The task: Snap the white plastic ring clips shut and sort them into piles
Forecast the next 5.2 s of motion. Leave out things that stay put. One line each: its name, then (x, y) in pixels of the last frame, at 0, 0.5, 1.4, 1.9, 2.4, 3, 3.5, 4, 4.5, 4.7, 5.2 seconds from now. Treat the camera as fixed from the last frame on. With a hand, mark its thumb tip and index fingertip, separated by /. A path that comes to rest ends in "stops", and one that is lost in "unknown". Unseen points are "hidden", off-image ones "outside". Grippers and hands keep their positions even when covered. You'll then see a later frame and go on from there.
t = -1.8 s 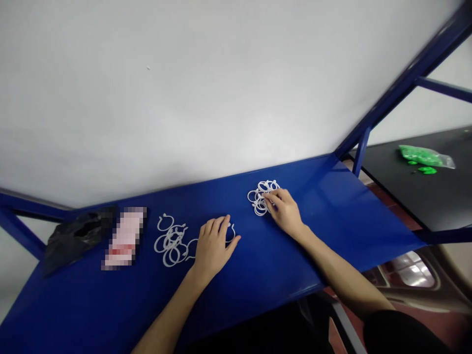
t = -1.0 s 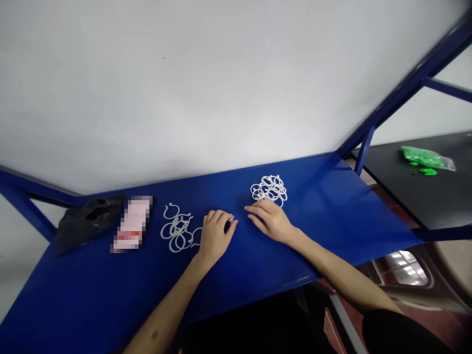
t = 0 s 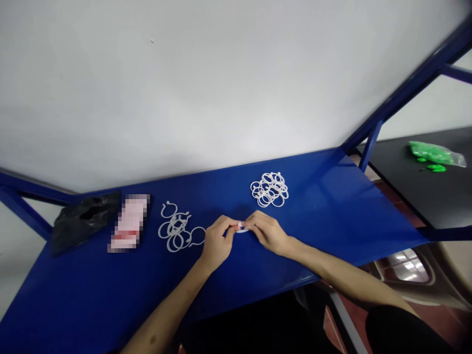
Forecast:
white plastic ring clip: (241, 227) (243, 215) hidden hidden hidden hidden hidden hidden hidden hidden hidden
white plastic ring clip: (198, 235) (198, 235) (229, 234) (235, 237) (241, 223) (241, 227) (266, 183) hidden hidden hidden hidden
white plastic ring clip: hidden hidden hidden hidden hidden hidden hidden hidden (223, 224) (231, 224) (235, 225)
left hand: (236, 223)/(240, 228) (233, 221)/(239, 213) (228, 223)/(229, 222) (233, 225)/(237, 222) (237, 221)/(239, 220) (239, 225)/(239, 230) (189, 217)/(194, 207) (197, 212)/(204, 206) (223, 213)/(220, 209) (228, 214)/(226, 210) (228, 218)/(233, 222)
right hand: (249, 227)/(244, 229) (250, 216)/(248, 214) (250, 220)/(244, 210) (246, 237)/(236, 235) (248, 223)/(243, 218) (247, 228)/(239, 226) (263, 178)/(263, 179) (254, 196)/(250, 195) (230, 240)/(231, 220) (237, 225)/(235, 222) (241, 227)/(236, 227)

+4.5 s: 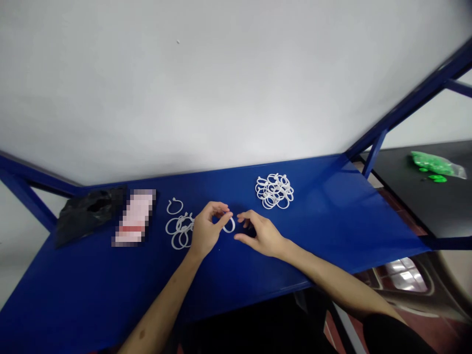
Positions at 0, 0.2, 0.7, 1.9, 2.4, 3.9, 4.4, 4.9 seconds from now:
white plastic ring clip: (229, 223) (236, 224) (240, 225) hidden hidden hidden hidden hidden
white plastic ring clip: (174, 206) (174, 206) (174, 206) (189, 202) (235, 248) (284, 211) (282, 211) (280, 210)
white plastic ring clip: hidden hidden hidden hidden hidden hidden (186, 224) (220, 211)
left hand: (229, 212)/(226, 208) (234, 214)/(232, 210) (234, 218)/(238, 221) (196, 204)/(196, 201) (240, 257)/(241, 258) (206, 232)/(205, 222) (191, 227)/(191, 218) (223, 214)/(225, 207)
right hand: (235, 239)/(237, 220) (243, 225)/(241, 222) (246, 227)/(241, 227) (282, 216)/(278, 210) (247, 251)/(244, 242) (285, 206)/(281, 202) (282, 199)/(279, 198) (273, 204)/(269, 199)

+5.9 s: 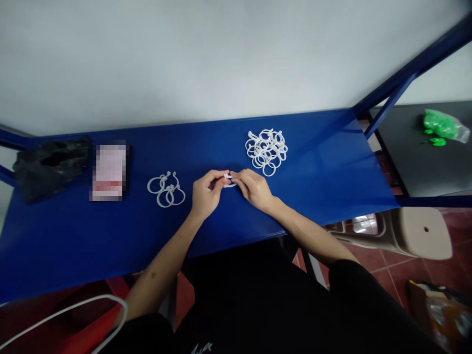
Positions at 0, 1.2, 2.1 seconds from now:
white plastic ring clip: (229, 181) (233, 179) (274, 160)
left hand: (227, 177)/(228, 174) (228, 178)/(230, 170) (169, 186)/(169, 181)
right hand: (234, 181)/(228, 180) (235, 179)/(233, 180) (272, 156)/(270, 154)

